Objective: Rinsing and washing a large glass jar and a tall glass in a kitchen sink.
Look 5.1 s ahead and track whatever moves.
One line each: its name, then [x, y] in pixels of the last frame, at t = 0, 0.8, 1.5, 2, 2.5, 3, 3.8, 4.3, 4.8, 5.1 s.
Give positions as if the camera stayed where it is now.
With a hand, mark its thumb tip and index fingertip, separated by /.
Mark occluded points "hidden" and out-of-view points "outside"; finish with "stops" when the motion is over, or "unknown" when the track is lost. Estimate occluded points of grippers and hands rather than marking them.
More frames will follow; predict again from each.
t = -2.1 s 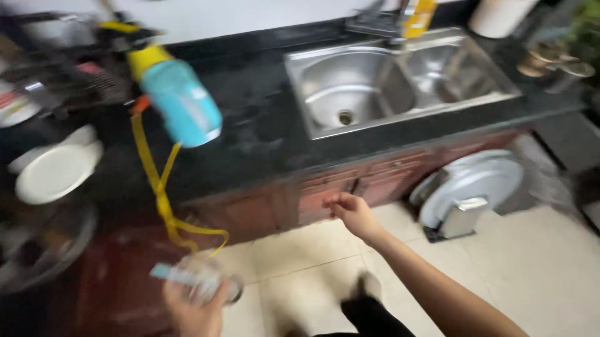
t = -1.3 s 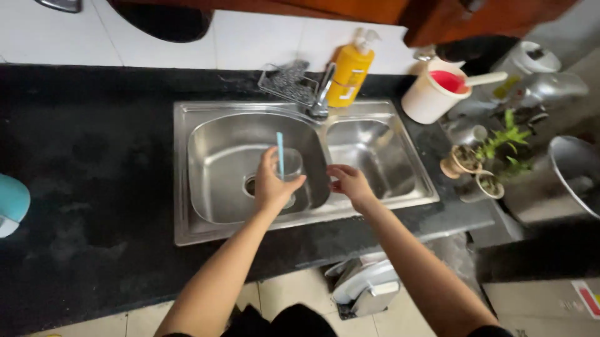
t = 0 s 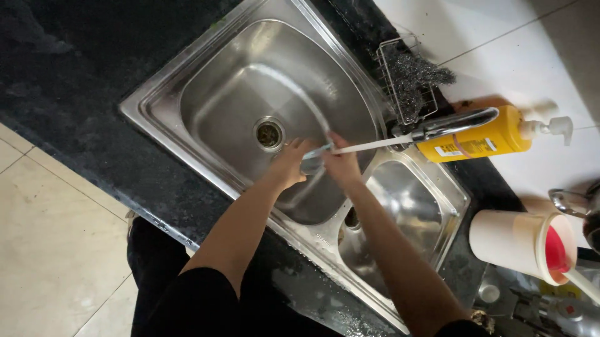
tall clear glass: [307, 164] [299, 159] [290, 154] [290, 154] [290, 154] [290, 154] [291, 150] [291, 148] [283, 131] [289, 134]
light blue straw: [317, 152] [324, 143] [349, 144] [340, 132] [322, 134] [317, 132] [288, 102] [230, 107] [216, 105] [248, 136]
left hand: [303, 179]/[311, 145] [321, 152]/[320, 152] [343, 142]/[346, 141] [300, 129]/[297, 126] [278, 142]/[279, 141] [279, 139]/[281, 139] [306, 117]/[292, 110] [241, 119]/[246, 109] [255, 118]/[234, 113] [271, 107]/[265, 125]
right hand: [326, 148]/[334, 136] [341, 139]/[338, 138] [379, 134]/[371, 137] [393, 131]/[388, 137] [353, 121]/[351, 121] [356, 122]/[353, 127] [326, 144]/[323, 144] [304, 141]/[303, 143] [312, 145]/[310, 148] [319, 139]/[308, 149]

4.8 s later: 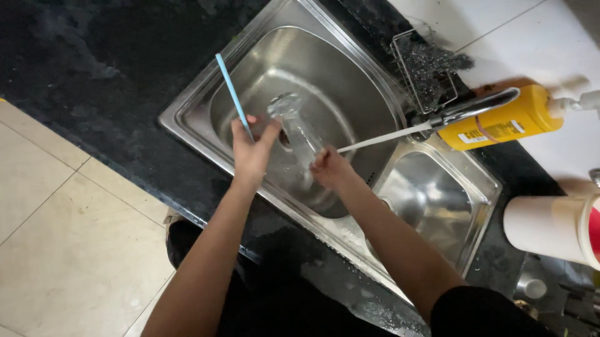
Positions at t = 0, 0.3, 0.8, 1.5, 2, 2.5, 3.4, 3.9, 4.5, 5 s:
tall clear glass: [301, 134] [307, 138] [329, 137] [306, 137] [305, 131] [314, 135] [315, 133] [305, 118] [305, 124] [307, 123]
light blue straw: [238, 108] [267, 138] [292, 150] [275, 150] [273, 136] [279, 140] [283, 125] [268, 111] [265, 98] [273, 116]
brown scrubbing cloth: [360, 226] [360, 226] [352, 225] [333, 133] [314, 147] [311, 139] [322, 142] [310, 132] [316, 142] [314, 149]
left hand: [275, 121]/[255, 116] [290, 110]/[284, 128] [301, 126]/[312, 133] [283, 118]/[287, 135] [281, 112]/[283, 127] [288, 112]/[285, 132] [302, 104]/[296, 123] [297, 84]/[288, 112] [306, 83]/[304, 92] [303, 92]/[293, 110]
right hand: [329, 149]/[327, 152] [336, 144]/[325, 153] [341, 208]/[344, 203] [332, 163]/[333, 137] [330, 158]/[305, 128] [338, 165]/[308, 144] [326, 175]/[333, 149] [330, 121]/[333, 120] [334, 128]/[332, 136] [318, 161]/[311, 142]

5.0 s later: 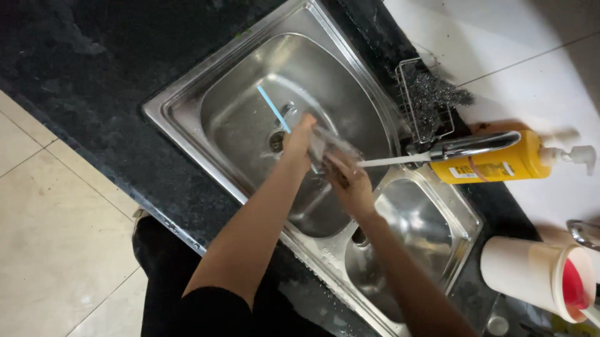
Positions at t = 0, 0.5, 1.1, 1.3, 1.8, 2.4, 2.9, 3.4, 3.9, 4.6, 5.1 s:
tall clear glass: [322, 140] [295, 101] [325, 156] [323, 160] [323, 150] [327, 146] [342, 154] hidden hidden [305, 150] [316, 120]
light blue straw: [287, 128] [298, 109] [295, 160] [292, 158] [290, 148] [290, 150] [305, 156] [327, 151] [326, 153] [271, 146] [302, 94]
brown scrubbing cloth: [337, 169] [296, 197] stops
left hand: [323, 110]/[307, 126] [315, 110]/[303, 99] [311, 147]/[312, 152] [310, 135]/[313, 148] [306, 127]/[310, 140] [300, 125]/[311, 141] [313, 150]/[317, 149] [335, 146]/[329, 144] [333, 149]/[327, 149] [298, 121]/[271, 141] [336, 132]/[313, 103]
right hand: [328, 180]/[325, 160] [348, 177]/[355, 172] [341, 154]/[339, 146] [354, 153]/[341, 156] [349, 144]/[341, 144] [359, 146]/[348, 149] [351, 165]/[349, 166] [336, 181]/[335, 178] [333, 184]/[338, 177] [342, 165]/[336, 166] [421, 160]/[423, 160]

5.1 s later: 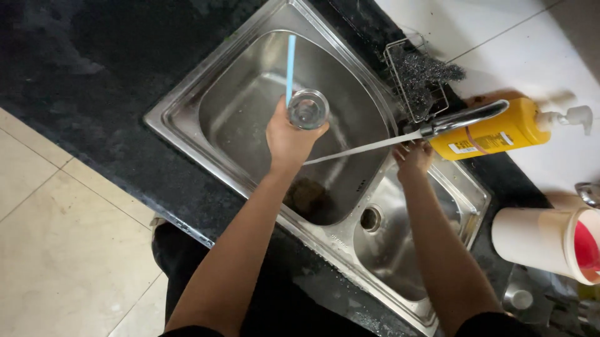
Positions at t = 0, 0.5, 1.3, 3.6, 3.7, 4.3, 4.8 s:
tall clear glass: [307, 112] [275, 118] [270, 134] hidden hidden hidden hidden
light blue straw: [290, 89] [252, 91] [137, 123] hidden hidden hidden hidden
chrome faucet handle: [412, 146] [421, 161] hidden hidden hidden hidden hidden
left hand: [327, 122]/[301, 97] [302, 129]/[274, 108] [192, 206]/[160, 133] unknown
right hand: [423, 141]/[425, 141] [430, 150]/[422, 148] [257, 159]/[274, 119] unknown

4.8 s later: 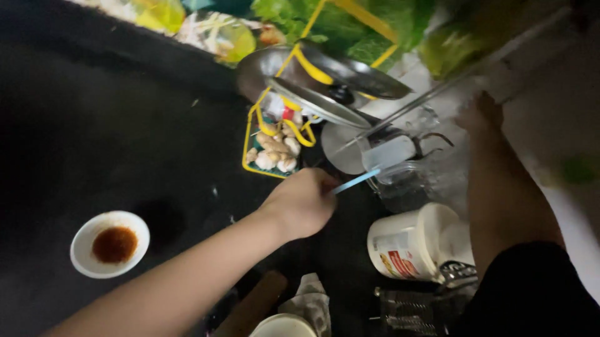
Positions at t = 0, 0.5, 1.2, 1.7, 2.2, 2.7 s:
tall clear glass: [464, 98] [476, 136] hidden hidden hidden hidden
light blue straw: [347, 184] [351, 183] [348, 191] [383, 322] outside outside
left hand: [325, 202]/[331, 198] [329, 195]/[338, 196] [320, 209]/[334, 198] outside/[346, 320] outside outside
right hand: [459, 120]/[481, 104] [458, 153]/[488, 149] [439, 127]/[441, 120] [483, 312]/[453, 301] outside outside

